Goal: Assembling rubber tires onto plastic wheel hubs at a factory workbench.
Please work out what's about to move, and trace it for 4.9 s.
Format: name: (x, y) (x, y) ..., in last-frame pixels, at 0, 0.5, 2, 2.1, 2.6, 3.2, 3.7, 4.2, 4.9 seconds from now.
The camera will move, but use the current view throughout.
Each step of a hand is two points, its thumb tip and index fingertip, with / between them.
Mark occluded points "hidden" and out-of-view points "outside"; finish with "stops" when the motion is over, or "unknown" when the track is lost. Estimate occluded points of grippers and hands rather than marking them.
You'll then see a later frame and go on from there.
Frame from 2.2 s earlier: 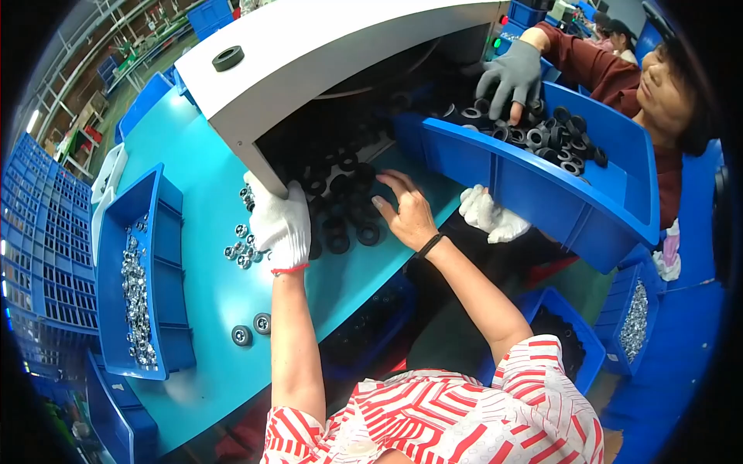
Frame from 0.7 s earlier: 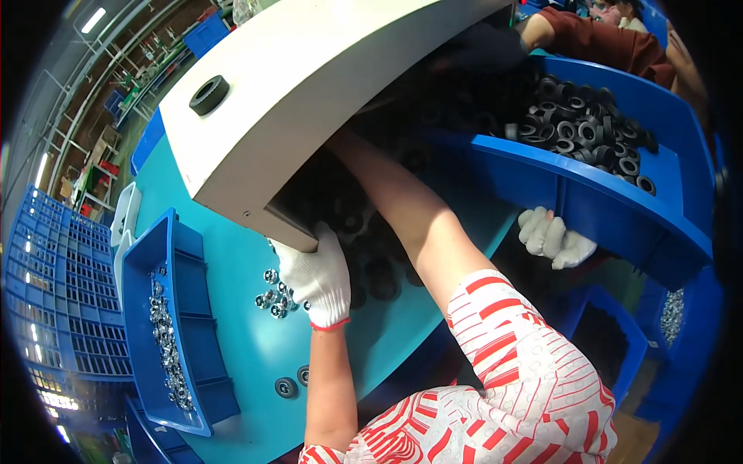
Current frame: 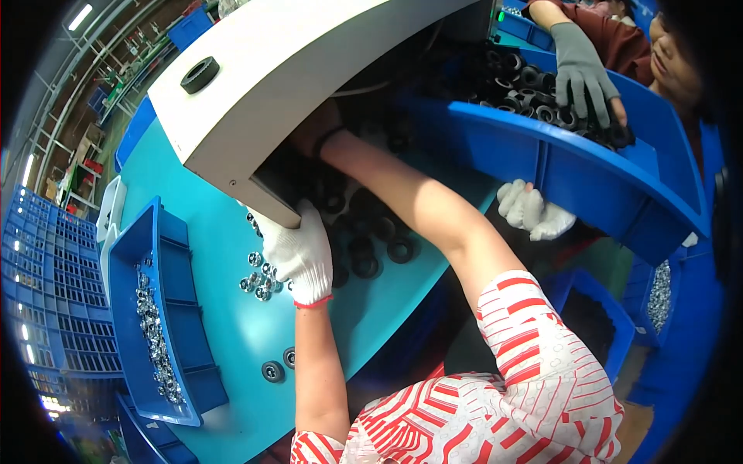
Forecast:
pile of black rubber tires: (354, 206) (349, 203) (363, 191) (362, 193) (350, 202) (343, 196) (349, 196) (355, 192) (363, 188)
left hand: (304, 208)/(246, 196) (300, 215)/(272, 207) (310, 213)/(250, 200) (310, 214)/(250, 201) (301, 209)/(280, 211) (301, 209)/(282, 210) (309, 210)/(285, 208) (304, 214)/(265, 204) (307, 212)/(248, 200)
right hand: (277, 117)/(282, 97) (290, 115)/(292, 94) (359, 124)/(385, 104) (357, 123)/(383, 102) (323, 116)/(328, 90) (333, 112)/(351, 88) (337, 70)/(351, 49) (328, 103)/(325, 90) (371, 148)/(379, 124)

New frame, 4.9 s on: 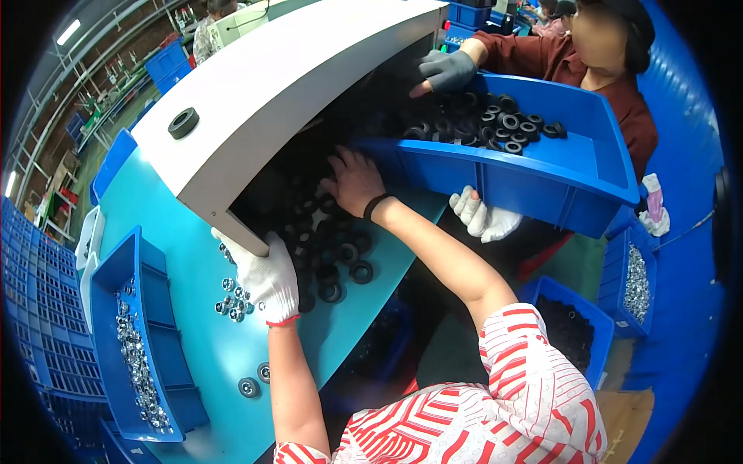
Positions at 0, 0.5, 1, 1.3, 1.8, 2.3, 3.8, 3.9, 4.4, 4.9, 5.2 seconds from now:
pile of black rubber tires: (319, 215) (320, 219) (279, 241) stops
black rubber tire: hidden hidden hidden hidden (393, 235) (393, 246) (392, 245) (389, 246) (366, 215) hidden hidden
right hand: (327, 180)/(334, 158) (312, 174)/(325, 148) (357, 229)/(354, 205) (379, 238)/(374, 225) (396, 232)/(382, 219) (392, 246)/(390, 232) (388, 243)/(385, 228) (387, 243)/(384, 227) (367, 218)/(364, 199) (345, 229)/(345, 203) (346, 228)/(345, 202)

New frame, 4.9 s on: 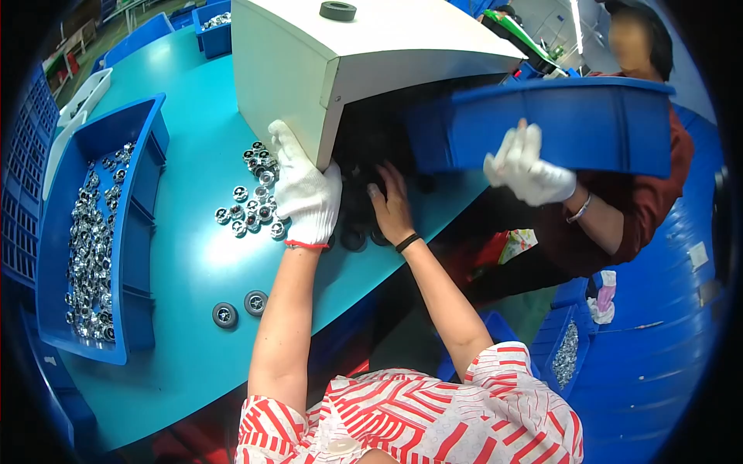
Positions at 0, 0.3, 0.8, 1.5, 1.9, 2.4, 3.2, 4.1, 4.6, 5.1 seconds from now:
pile of black rubber tires: (369, 151) (369, 151) (369, 151) (369, 151) (369, 151) (369, 151) (389, 155) (386, 148) (367, 151) (390, 138)
left hand: (324, 156)/(275, 125) (324, 155)/(277, 124) (324, 155)/(276, 123) (323, 161)/(276, 124) (324, 160)/(275, 124) (322, 155)/(275, 122) (313, 153)/(282, 130) (303, 167)/(285, 159) (304, 166)/(283, 157) (304, 162)/(280, 156)
right hand: (374, 188)/(382, 165) (375, 187)/(383, 165) (380, 185)/(391, 168) (387, 185)/(402, 169) (385, 185)/(400, 167) (387, 181)/(400, 167) (362, 89)/(393, 77) (362, 75)/(364, 47) (367, 48)/(373, 27) (393, 63)/(392, 48)

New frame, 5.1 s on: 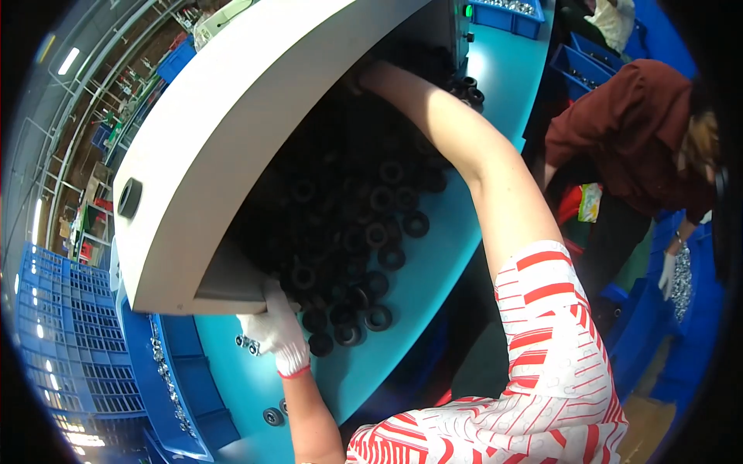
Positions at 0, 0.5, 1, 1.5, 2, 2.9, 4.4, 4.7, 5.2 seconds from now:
pile of black rubber tires: (354, 186) (352, 203) (347, 217) (340, 225) (351, 215) (360, 211) (334, 234) (332, 231) (327, 227)
left hand: (271, 279)/(253, 280) (273, 279)/(257, 279) (272, 279)/(256, 279) (275, 278)/(257, 280) (284, 294)/(241, 281) (361, 368)/(304, 347) (353, 365)/(312, 347) stops
right hand: (323, 81)/(313, 64) (352, 121)/(350, 97) (277, 179)/(269, 154) (263, 181)/(250, 160) (320, 235)/(318, 190) (277, 173)/(282, 145) (378, 217)/(348, 197) (369, 208)/(344, 196) (373, 203)/(344, 186)

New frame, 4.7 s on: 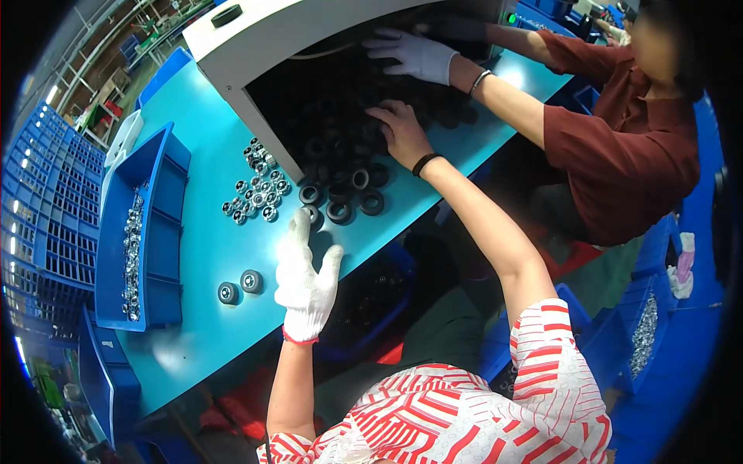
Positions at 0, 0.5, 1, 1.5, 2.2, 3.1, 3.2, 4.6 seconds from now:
black rubber tire: (371, 203) (371, 203) (371, 203) (371, 203) (328, 314) (311, 356) (313, 356) (341, 339)
chrome wheel hub: (269, 213) (269, 213) (269, 213) (269, 213) (269, 213) (269, 213) (273, 216) (345, 338)
left hand: (334, 249)/(303, 214) (337, 251)/(306, 216) (338, 251)/(307, 216) (327, 253)/(299, 221) (337, 336)/(305, 305) (323, 362)/(312, 329) (324, 363)/(313, 331) (335, 342)/(346, 319)
right hand: (387, 127)/(370, 108) (391, 125)/(373, 102) (406, 131)/(388, 107) (382, 182)/(377, 170) (345, 311)/(339, 313) (283, 214)/(276, 202) (284, 215)/(277, 203) (358, 346)/(344, 330)

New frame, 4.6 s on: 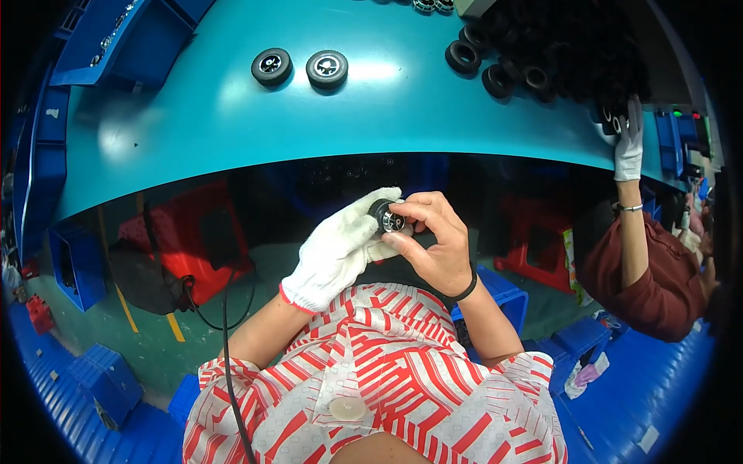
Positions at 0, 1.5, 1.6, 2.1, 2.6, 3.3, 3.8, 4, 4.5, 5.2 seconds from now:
black rubber tire: (384, 216) (374, 226) (371, 226) (369, 221) (361, 213) (365, 219) (364, 219) (356, 219) (362, 227) (372, 225)
chrome wheel hub: (392, 219) (372, 228) (370, 226) (367, 221) (386, 218) (388, 220) (384, 220) (388, 222) (370, 233) (375, 228)
left hand: (378, 217)/(396, 193) (390, 249)/(366, 188) (388, 246)/(363, 189) (381, 239)/(363, 191) (337, 202)/(368, 199) (341, 208)/(362, 200) (349, 212)/(366, 202) (351, 215)/(374, 204) (369, 223)/(382, 204) (359, 218)/(381, 209)
right hand: (393, 235)/(397, 207) (384, 246)/(374, 210) (386, 245)/(373, 211) (385, 240)/(371, 211) (386, 235)/(390, 209) (390, 236)/(394, 210) (385, 236)/(390, 208) (389, 238)/(394, 209) (377, 247)/(380, 223) (387, 240)/(388, 221)

